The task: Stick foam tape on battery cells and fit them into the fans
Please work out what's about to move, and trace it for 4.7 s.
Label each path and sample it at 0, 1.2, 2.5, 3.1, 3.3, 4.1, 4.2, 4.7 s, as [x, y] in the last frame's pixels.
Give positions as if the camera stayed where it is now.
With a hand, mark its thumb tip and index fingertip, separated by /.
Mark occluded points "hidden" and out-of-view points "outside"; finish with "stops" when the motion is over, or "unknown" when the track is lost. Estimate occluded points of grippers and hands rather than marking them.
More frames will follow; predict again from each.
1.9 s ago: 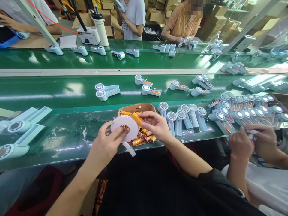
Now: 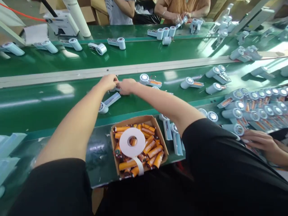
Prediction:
white foam tape roll: [132, 142] [105, 162] [137, 148] [137, 148] [137, 148] [107, 159] [108, 161] [109, 163]
light blue fan housing: [116, 89] [143, 90] stops
light blue fan housing: [108, 104] [108, 104] [127, 97] [122, 96] [126, 98] [130, 120] stops
orange battery cell: hidden hidden [169, 94] [124, 95] [127, 95] [138, 124] stops
left hand: [118, 81]/[117, 82] [106, 173]/[108, 167] [126, 103]/[124, 102] [121, 91]/[124, 94] [123, 89]/[125, 91] [104, 170]/[109, 159] [105, 172]/[109, 162] [108, 171]/[111, 164]
right hand: [121, 91]/[120, 89] [138, 133]/[131, 132] [168, 90]/[165, 80] [127, 101]/[124, 97] [127, 103]/[125, 97] [138, 198]/[140, 188] [139, 140]/[140, 136] [139, 128]/[133, 122]

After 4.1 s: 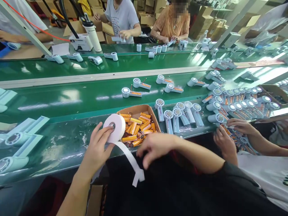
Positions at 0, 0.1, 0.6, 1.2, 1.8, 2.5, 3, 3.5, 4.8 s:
white foam tape roll: [114, 128] [114, 129] [115, 133] [118, 135] [118, 133] [121, 133] [135, 132] stops
light blue fan housing: [18, 155] [18, 155] [18, 155] [18, 155] [18, 155] [18, 155] [18, 155] [85, 117] [126, 95]
orange battery cell: hidden hidden hidden hidden [140, 113] [135, 123] [159, 91] [161, 95] hidden
left hand: [110, 139]/[115, 128] [111, 141]/[115, 130] [113, 142]/[116, 133] [113, 149]/[118, 138] [114, 145]/[118, 136] [111, 139]/[124, 137] [130, 138]/[130, 127] [79, 121]/[85, 121] [125, 90]/[124, 88]
right hand: [136, 158]/[138, 156] [137, 123]/[139, 122] [138, 112]/[134, 109] [138, 124]/[142, 119] [141, 116]/[139, 115] [135, 132]/[130, 122] [161, 87]/[165, 75] [167, 100]/[173, 89] [128, 97]/[128, 96]

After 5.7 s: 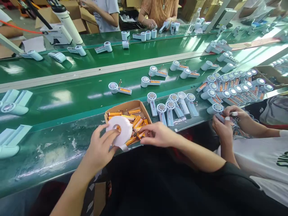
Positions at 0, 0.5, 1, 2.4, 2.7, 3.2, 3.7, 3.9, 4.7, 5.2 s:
white foam tape roll: [119, 130] [84, 143] [113, 140] [116, 134] [129, 130] stops
light blue fan housing: [13, 142] [13, 142] [13, 142] [13, 142] [13, 142] [13, 142] [7, 144] [85, 97] [115, 87] [115, 82]
orange battery cell: hidden hidden [127, 124] [123, 133] [147, 103] [63, 195] [147, 122] [124, 94] [113, 84] [118, 83]
left hand: [115, 143]/[121, 135] [98, 149]/[95, 145] [112, 148]/[117, 144] [105, 145]/[122, 142] [130, 140]/[131, 130] [126, 133]/[130, 138] [13, 142]/[25, 137] [81, 103]/[87, 102] [120, 85]/[119, 83] [122, 80]/[120, 81]
right hand: [138, 145]/[135, 135] [134, 137]/[129, 132] [137, 119]/[144, 112] [129, 134]/[124, 125] [145, 103]/[146, 91] [127, 157]/[126, 152] [160, 121]/[158, 113] [142, 99]/[145, 94] [119, 90]/[117, 87] [116, 92]/[118, 88]

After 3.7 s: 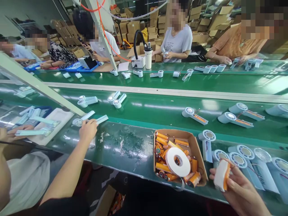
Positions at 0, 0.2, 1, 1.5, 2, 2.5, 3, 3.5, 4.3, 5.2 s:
white foam tape roll: [178, 161] [178, 161] [178, 161] [178, 161] [181, 159] [166, 148] [161, 149] [169, 157] [173, 162] [174, 162]
light blue fan housing: [95, 122] [144, 109] [170, 111] [171, 107] [221, 114] stops
orange battery cell: [222, 175] [206, 133] [176, 109] [190, 114] [220, 126] stops
orange battery cell: hidden hidden hidden hidden hidden hidden [185, 129] [186, 151] [188, 155] [203, 163]
left hand: [98, 123]/[102, 121] [139, 112]/[142, 112] [174, 107]/[172, 104] [178, 103]/[175, 104] [165, 159]/[175, 158] [152, 154]/[163, 146] [150, 153]/[165, 150] [154, 156]/[164, 158] [159, 158]/[171, 163] [158, 163]/[172, 167]
right hand: [225, 174]/[217, 159] [208, 137]/[208, 131] [172, 112]/[170, 108] [170, 114]/[172, 110] [204, 157]/[199, 162] outside [183, 133]/[179, 126] [186, 163]/[182, 159] [187, 161]/[178, 150] [201, 167]/[189, 151]

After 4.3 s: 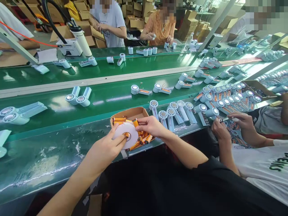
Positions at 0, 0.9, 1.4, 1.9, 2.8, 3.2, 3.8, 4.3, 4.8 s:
white foam tape roll: [125, 136] [127, 135] [130, 141] [132, 146] [134, 153] [135, 153] [133, 129] [131, 131] [131, 131]
light blue fan housing: [84, 97] [84, 97] [84, 97] [84, 97] [84, 97] [84, 97] [84, 97] [107, 90] [119, 94]
orange battery cell: [135, 124] [144, 123] [142, 134] [157, 120] [148, 138] [145, 142] [162, 114] [153, 116] [131, 88]
left hand: [115, 139]/[127, 137] [115, 143]/[128, 140] [118, 145]/[131, 146] unknown
right hand: [133, 129]/[129, 124] [141, 126]/[136, 121] [139, 140]/[146, 139] [157, 118]/[152, 114] [147, 147]/[144, 142] [148, 147]/[152, 147] [163, 116]/[159, 112] [153, 117]/[154, 110] [130, 92]/[132, 88]

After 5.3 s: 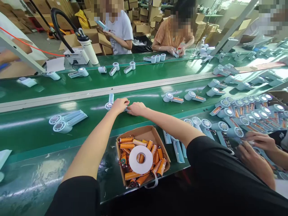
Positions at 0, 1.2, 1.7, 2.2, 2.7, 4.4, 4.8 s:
white foam tape roll: [141, 159] [140, 156] [125, 180] [126, 175] [132, 169] [144, 154] [144, 154]
light blue fan housing: [172, 98] [185, 99] [190, 104] stops
light blue fan housing: [126, 109] [144, 111] stops
light blue fan housing: [110, 102] [110, 102] [110, 102] [110, 102] [110, 102] [133, 111] [135, 113]
orange battery cell: [178, 100] [190, 101] [194, 109] stops
orange battery cell: hidden hidden [151, 148] [159, 177] [154, 174] [139, 105] [139, 106]
left hand: [128, 103]/[129, 105] [135, 167]/[141, 158] [121, 190]/[130, 191] [121, 186]/[129, 185] [127, 180]/[136, 176] [135, 108]/[132, 108] [137, 108]/[134, 105]
right hand: [127, 111]/[128, 110] [187, 91]/[187, 97] [154, 153]/[150, 152] [155, 179]/[144, 160] [145, 180]/[144, 166] [137, 107]/[134, 102] [139, 113]/[136, 112]

